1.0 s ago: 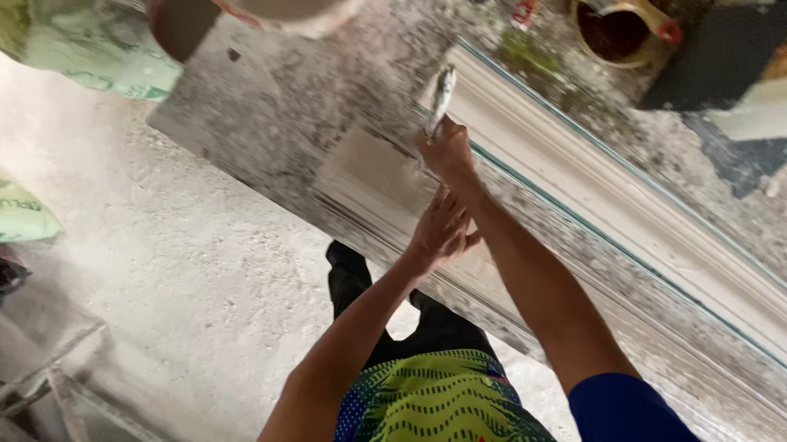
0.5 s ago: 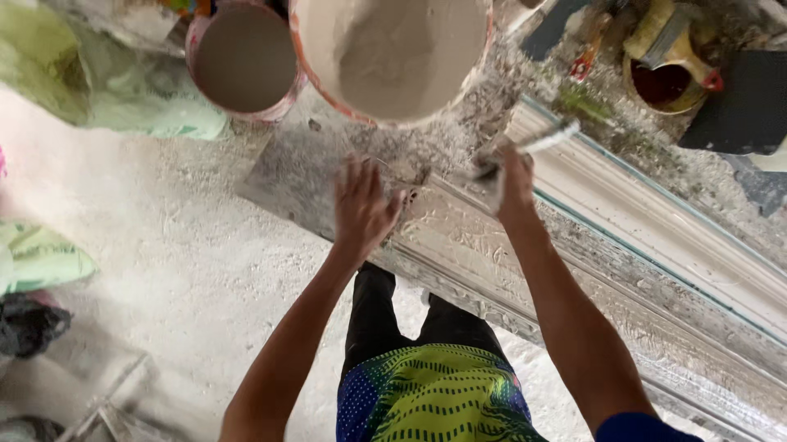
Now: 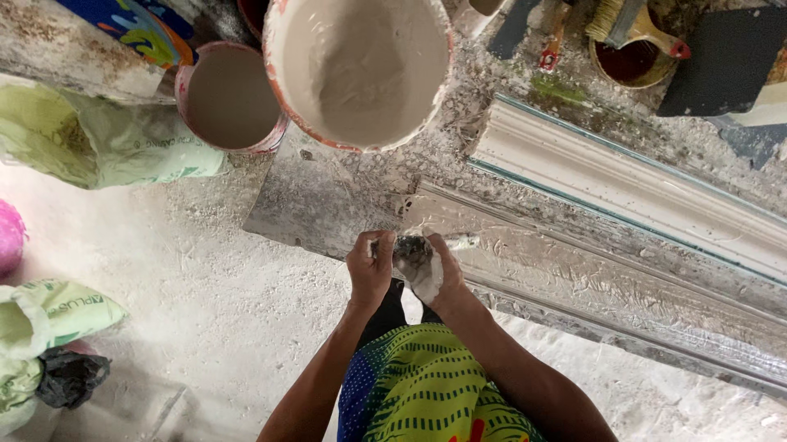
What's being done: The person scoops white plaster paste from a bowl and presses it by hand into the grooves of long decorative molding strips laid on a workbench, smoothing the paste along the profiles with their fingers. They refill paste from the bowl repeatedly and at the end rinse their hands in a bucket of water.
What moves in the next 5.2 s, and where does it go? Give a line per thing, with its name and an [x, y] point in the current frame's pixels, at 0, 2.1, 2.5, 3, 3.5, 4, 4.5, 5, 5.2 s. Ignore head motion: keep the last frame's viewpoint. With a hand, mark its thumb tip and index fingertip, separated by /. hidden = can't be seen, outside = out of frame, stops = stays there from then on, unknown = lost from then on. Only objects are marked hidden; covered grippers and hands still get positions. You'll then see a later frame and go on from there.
plaster-coated scraper: [440, 244] [413, 61] [413, 61] hidden hidden hidden hidden hidden hidden
left hand: [391, 238]/[389, 237] [325, 260]/[359, 243] [313, 237]/[305, 218] [161, 73]/[175, 56] [84, 48]/[111, 37] [117, 14]/[135, 8] [355, 250]/[353, 239] [372, 225]/[368, 221] [375, 198]/[370, 197]
right hand: [433, 236]/[416, 242] [391, 152]/[390, 162] [401, 137]/[400, 128] outside outside [167, 22]/outside [378, 253]/[378, 246] [366, 225]/[368, 198] [379, 206]/[389, 193]

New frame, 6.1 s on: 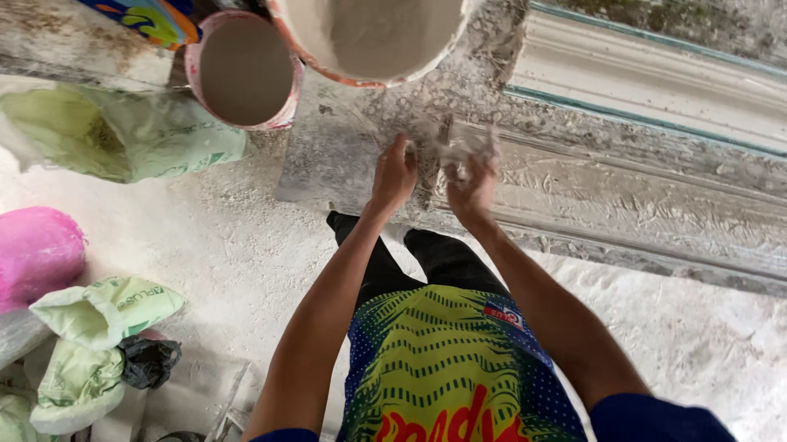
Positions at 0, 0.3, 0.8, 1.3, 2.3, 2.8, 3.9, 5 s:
orange plaster bucket: [371, 27] [371, 27] [371, 27] [371, 27] [371, 27] [371, 27] [351, 52] [352, 53]
left hand: [414, 146]/[410, 129] [443, 155]/[428, 149] [430, 151]/[422, 157] [442, 184]/[428, 152] [382, 179]/[366, 154] [346, 90]/[310, 86] [316, 53]/[321, 33] [316, 60]/[321, 40]
right hand: [450, 156]/[451, 148] [471, 177]/[489, 173] [429, 204]/[441, 171] [466, 189]/[504, 163] [633, 143]/[648, 150] [547, 137]/[550, 121] [392, 131]/[400, 127] [405, 116]/[412, 112]

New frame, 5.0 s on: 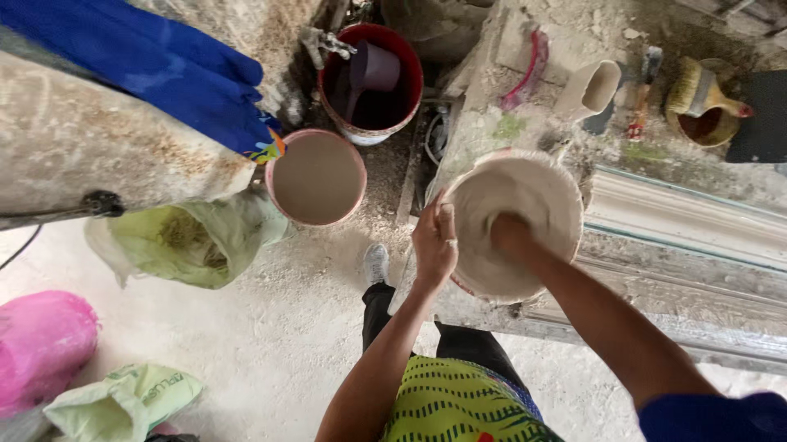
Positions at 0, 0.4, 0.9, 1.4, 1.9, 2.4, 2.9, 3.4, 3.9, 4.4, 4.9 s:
orange plaster bucket: [509, 226] [510, 225] [509, 223] [509, 225] [508, 226] [509, 228] [510, 228] [512, 231] [505, 223] [523, 250] [518, 270]
left hand: [446, 207]/[443, 188] [443, 204]/[441, 187] [440, 203]/[437, 188] [438, 200]/[436, 184] [435, 201]/[436, 182] [433, 206]/[441, 187] [425, 201]/[446, 197] [423, 201]/[423, 184] [444, 164]/[407, 147] [445, 183]/[420, 186] [446, 245]/[433, 252]
right hand: [480, 229]/[482, 224] [479, 231]/[481, 226] [474, 209]/[478, 205] [458, 202]/[462, 198] [483, 184]/[487, 182] [501, 193]/[505, 193] [460, 195]/[464, 194] [453, 215]/[458, 212] [570, 197]/[553, 199] [504, 248]/[499, 255] [494, 235]/[491, 224]

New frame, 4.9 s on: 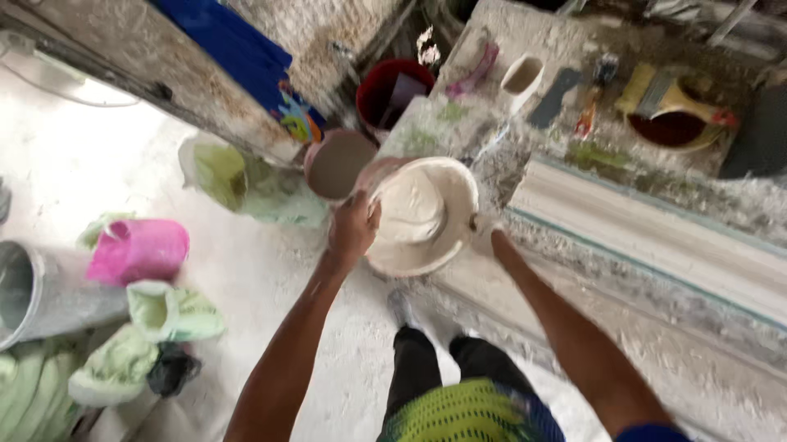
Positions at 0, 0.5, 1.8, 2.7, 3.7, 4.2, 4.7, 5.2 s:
orange plaster bucket: [416, 216] [414, 208] outside outside outside outside outside outside
left hand: [380, 199]/[369, 202] [392, 213]/[380, 217] outside outside outside outside outside outside
right hand: [458, 229]/[463, 223] [457, 210]/[459, 218] outside outside outside outside outside outside

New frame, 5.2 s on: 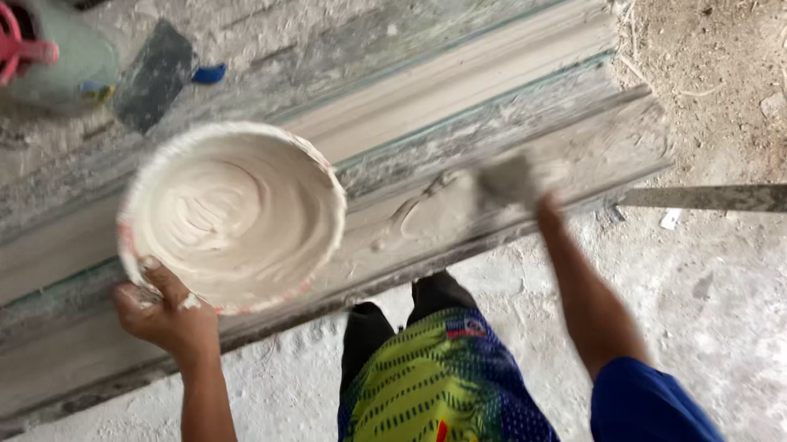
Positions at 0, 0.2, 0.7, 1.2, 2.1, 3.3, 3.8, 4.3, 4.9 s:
orange plaster bucket: [232, 217] [270, 209] [375, 165] [384, 152] [399, 121] [472, 114] [382, 139] [200, 251] [89, 412]
left hand: [149, 262]/[163, 291] [188, 240]/[194, 280] [308, 185]/[303, 208] [324, 155]/[314, 172] [361, 152]/[342, 168] [458, 184]/[434, 199] [308, 155]/[304, 160] [124, 325]/[129, 316] outside
right hand: [515, 159]/[518, 152] [659, 111]/[662, 104] [401, 187]/[397, 177] [344, 171]/[339, 164] [370, 126]/[364, 120] [417, 165]/[403, 158] [467, 157]/[441, 178] [663, 98]/[670, 98] [484, 157]/[483, 150]

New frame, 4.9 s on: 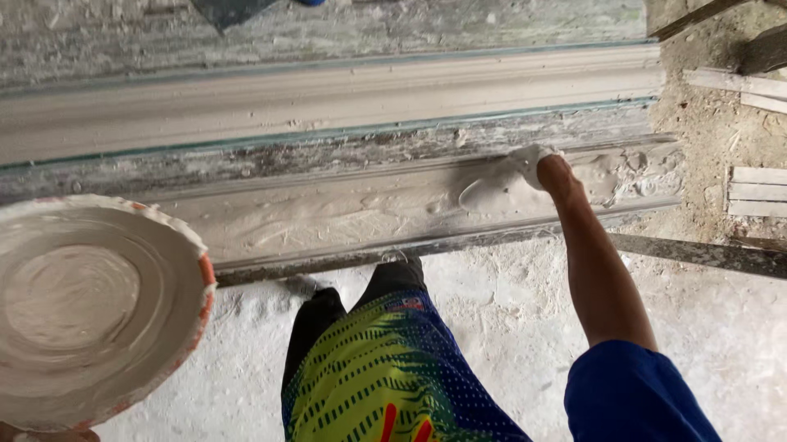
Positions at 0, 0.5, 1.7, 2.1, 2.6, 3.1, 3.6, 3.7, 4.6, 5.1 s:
orange plaster bucket: [89, 309] [145, 308] [184, 306] [205, 272] [185, 306] [78, 383] outside outside outside outside
left hand: [34, 397]/[47, 388] [82, 408]/[93, 406] [125, 418]/[140, 427] [140, 387]/[155, 399] [121, 421]/[143, 433] outside outside outside outside outside
right hand: [516, 164]/[514, 158] [513, 152]/[509, 154] [617, 114]/[619, 119] [536, 163]/[535, 160] [524, 171]/[522, 171] [295, 171]/[294, 163] [25, 244]/[28, 245] outside outside outside

